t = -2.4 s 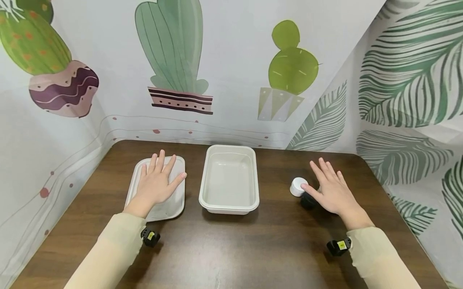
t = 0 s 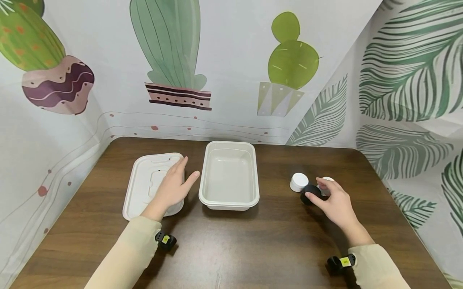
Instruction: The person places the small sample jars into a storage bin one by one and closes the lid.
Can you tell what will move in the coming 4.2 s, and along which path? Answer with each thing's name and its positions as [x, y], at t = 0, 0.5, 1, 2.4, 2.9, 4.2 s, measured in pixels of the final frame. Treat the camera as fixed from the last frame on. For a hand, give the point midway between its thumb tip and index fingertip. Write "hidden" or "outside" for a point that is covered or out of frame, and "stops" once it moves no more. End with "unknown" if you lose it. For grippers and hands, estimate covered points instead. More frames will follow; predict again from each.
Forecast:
small black sample jar: [310, 193] [311, 194] [310, 194] [313, 187] [313, 182] [296, 172]
left hand: [192, 164] [197, 164] [202, 166] [204, 168] stops
right hand: [314, 188] [314, 189] [312, 192] [315, 185] [314, 181] [297, 170]

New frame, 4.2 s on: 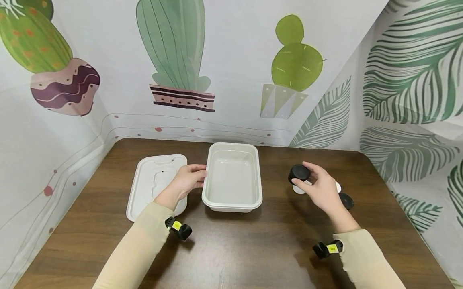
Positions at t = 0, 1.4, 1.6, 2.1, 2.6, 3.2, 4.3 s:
small black sample jar: [300, 174] [282, 170] [279, 169] [273, 167] [266, 163] [257, 161] [240, 160]
right hand: [300, 172] [283, 168] [280, 167] [273, 165] [266, 162] [257, 159] [238, 159]

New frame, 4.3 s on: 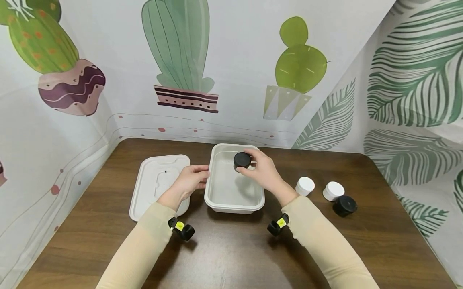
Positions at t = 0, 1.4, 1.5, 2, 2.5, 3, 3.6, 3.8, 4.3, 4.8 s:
small black sample jar: [242, 161] [231, 157] [231, 156] [229, 153] [226, 151] [224, 155] [225, 159] [226, 162] stops
right hand: [241, 160] [230, 155] [230, 154] [228, 150] [225, 149] [223, 154] [224, 159] [225, 162] stops

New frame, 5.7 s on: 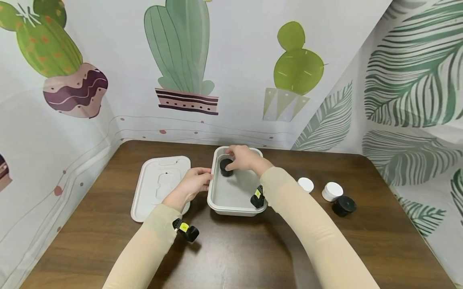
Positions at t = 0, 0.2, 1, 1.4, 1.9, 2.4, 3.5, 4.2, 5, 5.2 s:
right hand: [226, 161] [228, 160] [241, 162] [244, 163] [252, 166] [262, 167] [281, 172] [295, 176] [306, 179] [309, 180]

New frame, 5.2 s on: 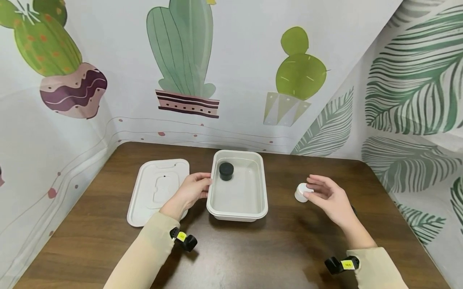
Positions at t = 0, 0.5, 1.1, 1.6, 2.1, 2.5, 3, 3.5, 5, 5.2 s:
right hand: [310, 186] [317, 188] [328, 189] [338, 188] [347, 189] [347, 191] [349, 192] [344, 196] [344, 204] [347, 202]

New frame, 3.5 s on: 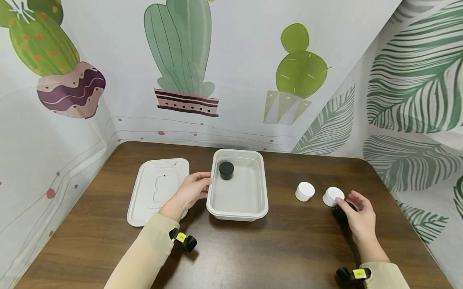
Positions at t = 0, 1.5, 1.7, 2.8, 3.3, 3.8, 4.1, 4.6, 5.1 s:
small black sample jar: [343, 212] [348, 209] [350, 208] [354, 197] [347, 194] [339, 193] [333, 191] [324, 186] [317, 182]
right hand: [345, 195] [345, 203] [348, 201] [351, 188] [344, 186] [336, 186] [329, 186] [319, 181] [313, 177]

